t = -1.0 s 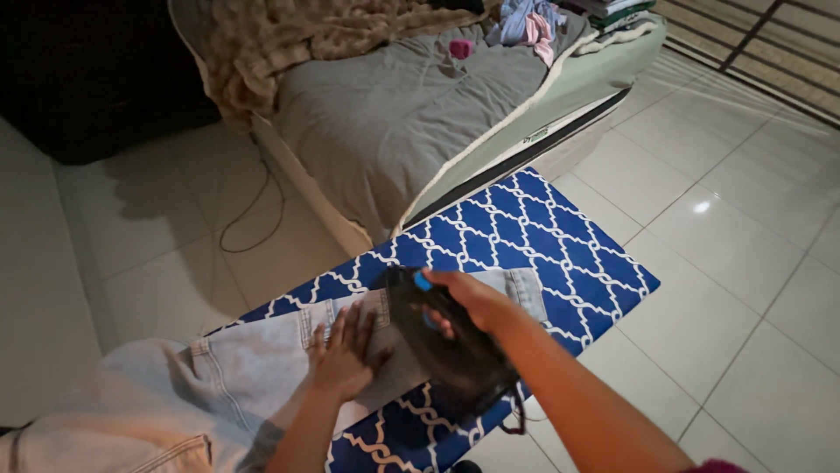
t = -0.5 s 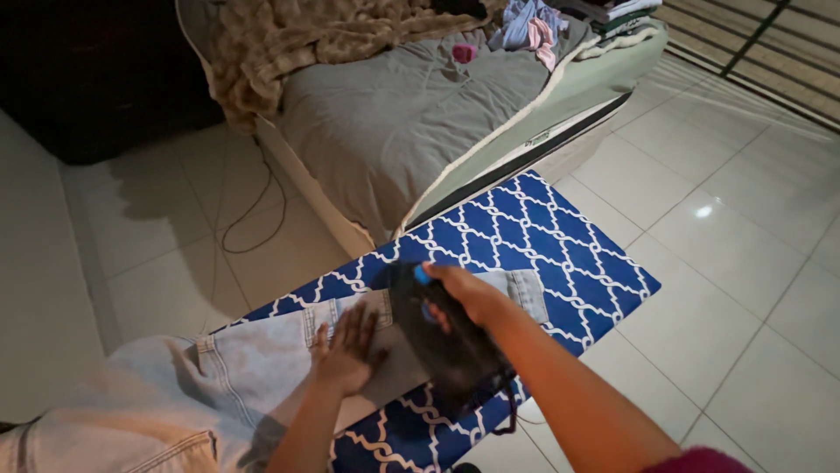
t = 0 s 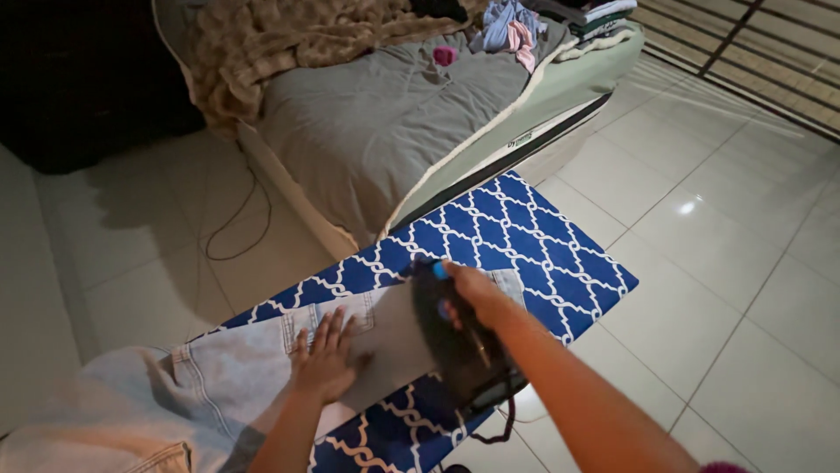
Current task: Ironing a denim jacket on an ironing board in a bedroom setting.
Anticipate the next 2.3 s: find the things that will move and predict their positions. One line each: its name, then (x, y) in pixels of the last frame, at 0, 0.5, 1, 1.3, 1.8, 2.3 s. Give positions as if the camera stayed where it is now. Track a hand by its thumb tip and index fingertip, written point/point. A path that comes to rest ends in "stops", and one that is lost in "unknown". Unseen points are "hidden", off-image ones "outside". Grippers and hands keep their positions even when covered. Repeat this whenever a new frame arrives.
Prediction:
black clothes iron with blue button: (462, 335) (484, 335) (435, 355) (430, 346) (485, 326) (480, 356)
left hand: (368, 357)/(352, 316) (369, 354)/(352, 315) (368, 355)/(352, 316) (369, 356)/(353, 317) (370, 355)/(354, 317) (347, 378)/(338, 336)
right hand: (446, 264)/(444, 286) (468, 266)/(473, 300) (410, 290)/(402, 331) (416, 271)/(411, 301) (482, 254)/(476, 284) (444, 315)/(479, 339)

